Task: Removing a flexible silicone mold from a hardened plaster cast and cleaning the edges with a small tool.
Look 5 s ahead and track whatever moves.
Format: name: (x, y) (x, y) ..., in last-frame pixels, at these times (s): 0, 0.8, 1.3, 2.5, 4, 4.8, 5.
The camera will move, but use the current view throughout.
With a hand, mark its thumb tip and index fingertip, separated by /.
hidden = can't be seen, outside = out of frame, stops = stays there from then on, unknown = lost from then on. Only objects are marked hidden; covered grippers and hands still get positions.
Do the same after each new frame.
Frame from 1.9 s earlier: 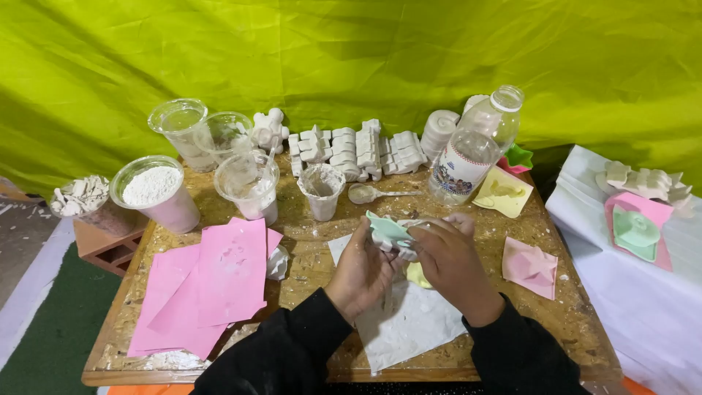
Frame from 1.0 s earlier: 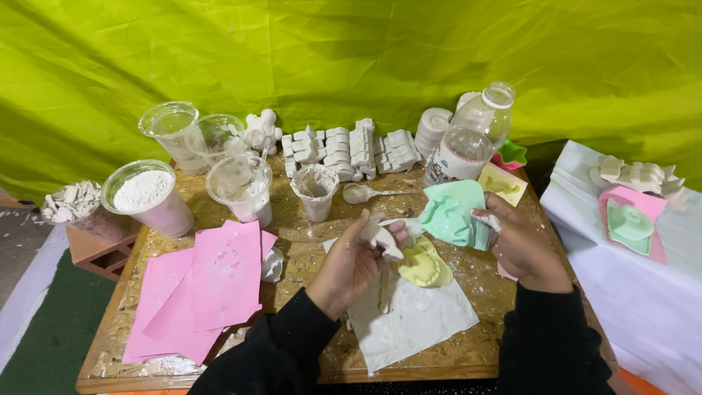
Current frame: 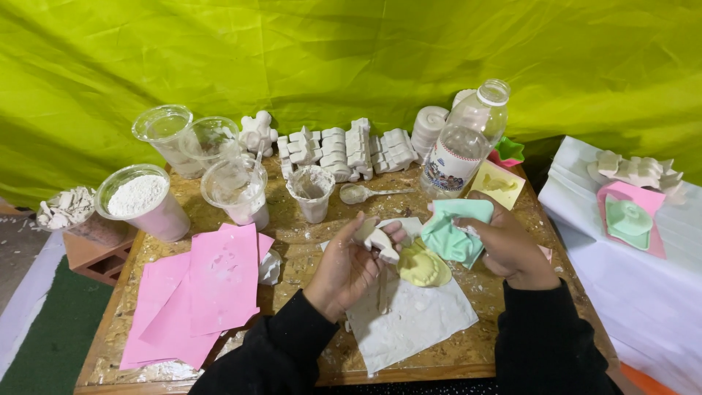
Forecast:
mint green silicone dolphin mold: (454, 230) (468, 210) (480, 193) (562, 173) (508, 195) stops
pale yellow silicone mold: (422, 264) (422, 264) (422, 264) (422, 264) (420, 270) (424, 267) (437, 262)
right hand: (453, 224)/(460, 214) (464, 212)/(475, 190) (467, 214)/(480, 179) (545, 186)/(597, 162) (417, 278)/(421, 266) (411, 290)/(405, 260) (424, 278)/(430, 262)

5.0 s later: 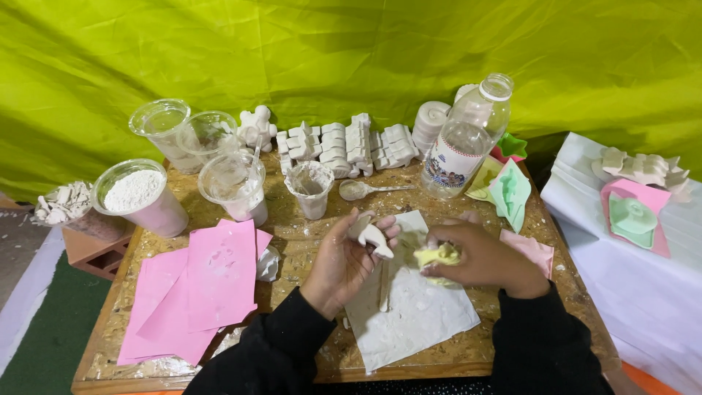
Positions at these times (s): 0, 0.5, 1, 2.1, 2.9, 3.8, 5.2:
white plaster dolphin cast: (373, 235) (374, 236) (375, 238) (375, 237) (376, 238) (375, 236) (380, 220)
pale yellow silicone mold: (438, 260) (439, 230) (453, 214) (501, 190) (575, 185) (535, 211) (536, 211)
left hand: (353, 209)/(371, 215) (355, 210)/(373, 216) (358, 214)/(376, 219) (358, 213)/(376, 217) (358, 214)/(376, 214) (359, 213)/(384, 216) (333, 208)/(369, 226)
right hand: (425, 276)/(431, 260) (440, 232)/(444, 217) (456, 195)/(460, 195) (501, 180)/(521, 165) (545, 195)/(579, 161) (530, 222)/(562, 205) (398, 232)/(402, 216)

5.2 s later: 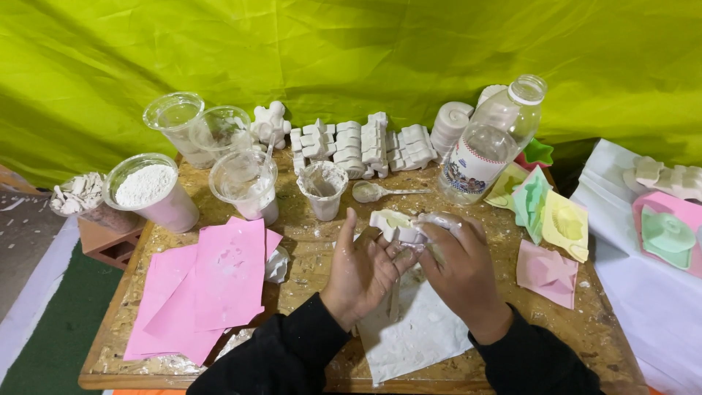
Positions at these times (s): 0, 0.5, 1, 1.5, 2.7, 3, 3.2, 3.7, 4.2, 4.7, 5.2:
white plaster dolphin cast: (396, 227) (386, 229) (370, 221) (384, 224) (400, 251) (399, 249) (403, 249) (404, 249) (402, 247) (400, 242) (392, 229)
small flat stick tool: (394, 300) (394, 300) (394, 294) (429, 250) (428, 239) (428, 239) (415, 251) (421, 255) (421, 266) (422, 264) (430, 248)
left hand: (347, 212)/(384, 233) (342, 210)/(388, 215) (349, 210)/(375, 195) (367, 195)/(394, 206) (393, 209)/(429, 240) (389, 207)/(423, 235) (392, 211)/(419, 229) (393, 211)/(421, 233) (392, 211)/(421, 232) (388, 208)/(428, 227) (368, 197)/(406, 207)
right hand: (415, 240)/(420, 224) (419, 258)/(432, 227) (399, 289)/(383, 289) (438, 257)/(432, 244) (437, 247)/(432, 239) (436, 248)/(432, 236) (422, 257)/(416, 251) (427, 259)/(425, 259) (424, 268)/(424, 269) (427, 267)/(425, 266) (437, 254)/(438, 253)

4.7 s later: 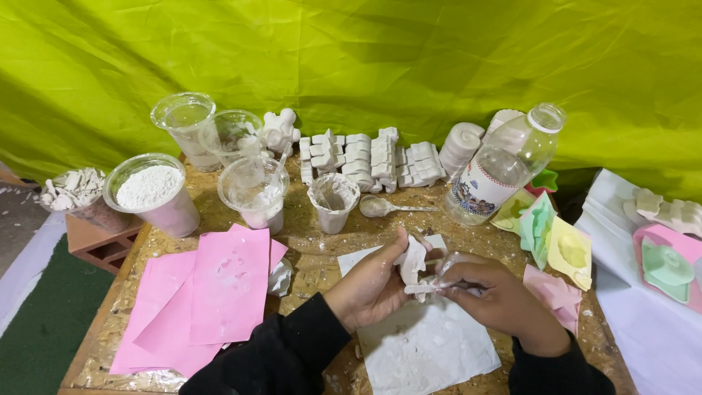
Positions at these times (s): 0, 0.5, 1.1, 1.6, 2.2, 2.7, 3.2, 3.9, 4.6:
white plaster dolphin cast: (412, 263) (407, 251) (401, 245) (407, 247) (397, 242) (397, 243) (398, 247) (401, 248) (413, 256)
small flat stick tool: (433, 287) (442, 271) (455, 262) (444, 274) (458, 262) (440, 289) (448, 298) (454, 301) (460, 275)
left hand: (402, 228)/(442, 250) (384, 216)/(422, 229) (371, 216)/(417, 218) (374, 225)/(427, 220) (362, 219)/(410, 214) (363, 219)/(403, 219) (366, 221)/(410, 224) (371, 220)/(436, 226) (394, 233)/(436, 228)
right hand: (439, 292)/(437, 290) (449, 278)/(450, 277) (445, 276)/(450, 252) (434, 263)/(437, 267) (438, 265)/(437, 249) (446, 271)/(430, 271) (431, 275)/(442, 273) (427, 292)/(433, 272) (432, 273)/(438, 264)

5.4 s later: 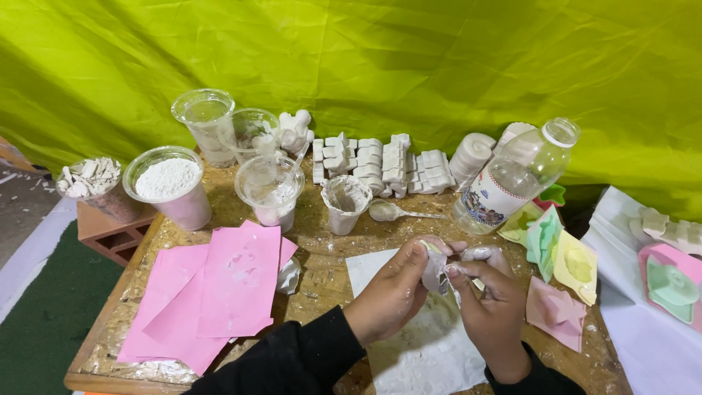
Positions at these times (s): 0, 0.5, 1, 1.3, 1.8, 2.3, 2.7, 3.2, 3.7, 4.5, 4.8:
white plaster dolphin cast: (434, 268) (440, 285) (440, 286) (439, 286) (438, 279) (419, 256) (418, 256) (417, 252) (408, 243) (415, 248) (414, 249)
small flat stick tool: (473, 281) (490, 283) (477, 275) (474, 272) (470, 268) (456, 254) (446, 266) (438, 279) (438, 278) (444, 273) (448, 271)
left hand: (419, 245)/(450, 250) (426, 246)/(435, 252) (419, 241)/(471, 268) (418, 240)/(466, 263) (415, 236)/(465, 257) (405, 224)/(443, 235) (405, 222)/(452, 235) (404, 227)/(434, 237) (385, 215)/(437, 220) (398, 222)/(445, 229) (395, 221)/(444, 226)
right hand: (450, 271)/(450, 263) (454, 276)/(468, 253) (437, 282)/(454, 260) (435, 281)/(455, 260) (435, 280)/(449, 253) (473, 271)/(481, 253) (453, 277)/(458, 272) (443, 286)/(442, 277) (444, 286)/(443, 277) (440, 279)/(440, 275) (442, 279)/(444, 272)

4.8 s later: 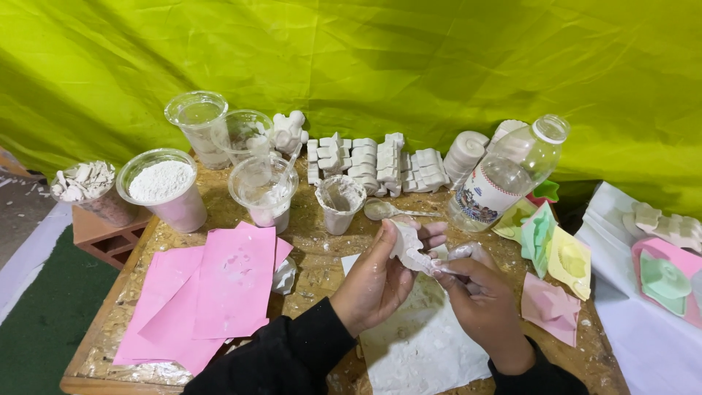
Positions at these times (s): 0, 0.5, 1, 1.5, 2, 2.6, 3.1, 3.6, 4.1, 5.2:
white plaster dolphin cast: (409, 248) (407, 249) (401, 245) (412, 253) (419, 263) (424, 271) stops
small flat stick tool: (443, 270) (445, 273) (437, 275) (434, 279) (425, 277) (442, 267) (445, 263) (434, 271) (424, 274) (428, 282)
left hand: (390, 221)/(439, 225) (383, 217)/(426, 222) (379, 215)/(418, 221) (399, 221)/(450, 232) (409, 228)/(449, 243) (416, 234)/(446, 258) (387, 223)/(421, 236) (387, 223)/(433, 244) (386, 222)/(447, 248) (388, 219)/(444, 249)
right hand: (438, 278)/(439, 271) (441, 279)/(437, 272) (434, 281)/(430, 274) (434, 284)/(431, 277) (437, 287)/(432, 279) (453, 281)/(451, 272) (454, 275)/(455, 266) (440, 282)/(435, 268) (438, 286)/(434, 276) (444, 289)/(437, 280)

